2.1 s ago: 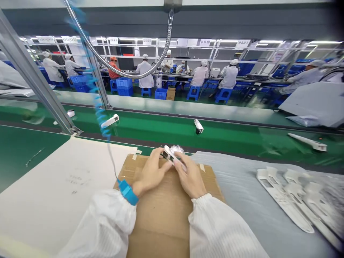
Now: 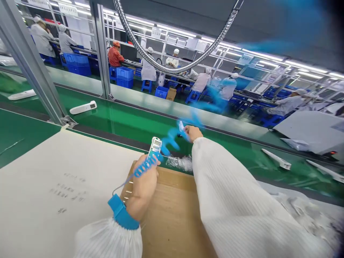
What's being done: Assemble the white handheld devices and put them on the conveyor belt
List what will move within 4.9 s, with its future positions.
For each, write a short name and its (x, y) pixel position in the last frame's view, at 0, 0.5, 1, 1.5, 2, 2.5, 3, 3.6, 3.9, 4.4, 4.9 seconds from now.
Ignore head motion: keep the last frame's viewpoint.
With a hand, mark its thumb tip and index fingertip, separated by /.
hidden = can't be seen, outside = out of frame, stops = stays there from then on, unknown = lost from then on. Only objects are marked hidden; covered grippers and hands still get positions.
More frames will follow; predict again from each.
white handheld thermometer body: (155, 150) (175, 167) (184, 176) (211, 193) (214, 192) (247, 214) (272, 230) (171, 135) (174, 131) (127, 131) (127, 131)
white handheld thermometer body: (182, 129) (179, 123) (133, 149) stops
white handheld thermometer body: (277, 159) (277, 159) (277, 159) (277, 159) (277, 159) (277, 159) (277, 159) (277, 159) (277, 159) (277, 159) (206, 144)
white plastic cover: (322, 241) (322, 241) (322, 241) (305, 226) (213, 190) hidden hidden hidden hidden hidden hidden
left hand: (157, 155)/(159, 162) (167, 174)/(167, 174) (174, 177)/(167, 174) (196, 183)/(188, 181) (187, 178)/(185, 168) (203, 203)/(194, 187) (204, 192)/(199, 171) (161, 136)/(160, 130) (160, 145)/(161, 139) (170, 168)/(170, 163) (172, 173)/(176, 167)
right hand: (185, 131)/(184, 131) (177, 128)/(175, 123) (178, 150)/(173, 147) (291, 192)/(281, 188) (201, 175)/(198, 169) (219, 168)/(207, 175) (211, 176)/(194, 175) (204, 172)/(197, 168) (222, 160)/(222, 156) (221, 145)/(221, 143) (193, 146)/(192, 140)

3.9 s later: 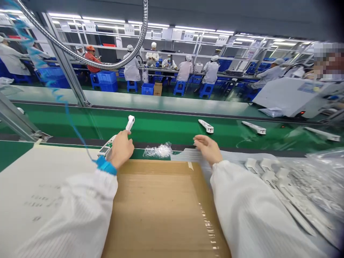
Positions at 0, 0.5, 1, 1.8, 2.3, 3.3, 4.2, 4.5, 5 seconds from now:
white handheld thermometer body: (130, 124) (54, 132) stops
white handheld thermometer body: (206, 126) (206, 126) (170, 131) (120, 186) (106, 157) (131, 161) (170, 180) (141, 174) (140, 163)
white plastic cover: (269, 192) (269, 192) (269, 192) (269, 192) (269, 192) (174, 172) hidden hidden hidden
left hand: (133, 140)/(134, 135) (141, 159)/(143, 154) (143, 163)/(147, 157) (147, 169)/(153, 167) (129, 150)/(135, 149) (147, 154)/(151, 150) (173, 184)/(168, 169) (160, 168)/(155, 152) (147, 161)/(146, 156)
right hand: (194, 141)/(195, 138) (194, 129)/(194, 127) (169, 135)/(168, 129) (163, 160)/(164, 160) (169, 149)/(168, 151) (186, 147)/(189, 152) (183, 151)/(178, 167) (164, 154)/(152, 156) (167, 153)/(162, 154)

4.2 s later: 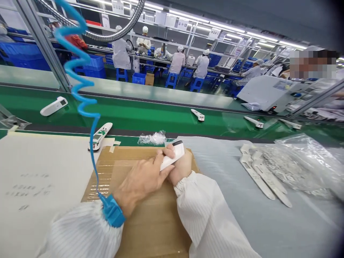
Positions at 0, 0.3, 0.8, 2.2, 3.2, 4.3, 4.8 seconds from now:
white handheld thermometer body: (100, 137) (100, 137) (100, 137) (150, 154) (130, 140) (152, 144) (161, 157)
white handheld thermometer body: (172, 155) (150, 147) (142, 145) (13, 89) stops
white plastic cover: (256, 174) (256, 174) (256, 174) (256, 174) hidden (155, 150) hidden
left hand: (168, 166)/(162, 154) (156, 152)/(150, 137) (143, 147)/(140, 143) (149, 153)/(149, 154) (136, 139)/(137, 142) (150, 151)/(151, 142) (158, 164)/(150, 163)
right hand: (178, 136)/(173, 150) (160, 138)/(148, 141) (162, 138)/(157, 140) (160, 147)/(158, 144) (213, 140)/(204, 136) (158, 144)/(154, 142) (172, 134)/(163, 145)

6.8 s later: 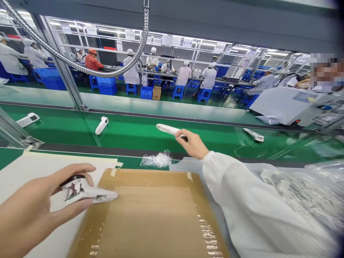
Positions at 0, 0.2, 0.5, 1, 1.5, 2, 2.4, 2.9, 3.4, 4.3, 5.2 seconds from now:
white handheld thermometer body: (139, 150) (140, 158) (142, 177) outside (133, 196) (143, 189) (124, 181) (129, 185) (131, 186) (137, 193) (149, 185)
white handheld thermometer body: (172, 131) (140, 187) (151, 192) stops
white plastic cover: (302, 224) (302, 224) (302, 224) (302, 224) (302, 224) (302, 224) (302, 224) (308, 218) (333, 238) (320, 218) (147, 215)
right hand: (177, 140)/(175, 139) (154, 190)/(151, 192) (169, 198)/(166, 199) (174, 229)/(169, 225) (182, 201)/(183, 210) (152, 178)/(156, 178) (165, 160)/(164, 161) (254, 170)/(268, 181) (148, 153)/(153, 152) (282, 202)/(292, 200) (161, 170)/(158, 158)

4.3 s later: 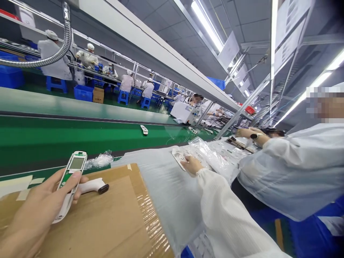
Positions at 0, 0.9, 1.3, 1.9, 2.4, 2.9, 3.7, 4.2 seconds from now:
white handheld thermometer body: (70, 185) (79, 170) (97, 179) (76, 176) (65, 185) (11, 138) hidden hidden
white handheld thermometer body: (144, 130) (144, 130) (144, 130) (144, 130) (144, 130) (115, 129) (94, 179) (104, 187)
white plastic cover: (181, 160) (76, 175) hidden hidden hidden hidden hidden hidden
left hand: (83, 167)/(83, 176) (92, 175)/(91, 164) (109, 191)/(107, 181) (98, 178)/(101, 167) (71, 164)/(80, 179) (9, 158)/(13, 155) (90, 175)/(97, 177) (106, 196)/(111, 188)
right hand: (177, 162)/(180, 160) (98, 162)/(95, 155) (124, 152)/(108, 165) (98, 167)/(90, 170) (100, 162)/(90, 166) (116, 134)/(118, 131) (112, 168)/(103, 160) (116, 166)/(109, 164)

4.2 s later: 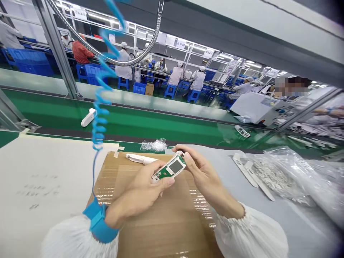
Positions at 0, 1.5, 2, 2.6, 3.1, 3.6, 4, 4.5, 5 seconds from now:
white handheld thermometer body: (169, 169) (165, 167) (167, 170) (165, 158) (155, 161) (152, 157) (158, 151) (171, 167) (155, 160)
white plastic cover: (245, 170) hidden (247, 170) (249, 174) (223, 165) (178, 155) (164, 151) hidden hidden
left hand: (173, 178)/(174, 172) (169, 177)/(165, 165) (170, 175)/(166, 171) (170, 171)/(167, 166) (167, 168)/(164, 162) (149, 147)/(162, 157) (158, 158)/(156, 146) (171, 178)/(163, 169) (165, 164)/(166, 153)

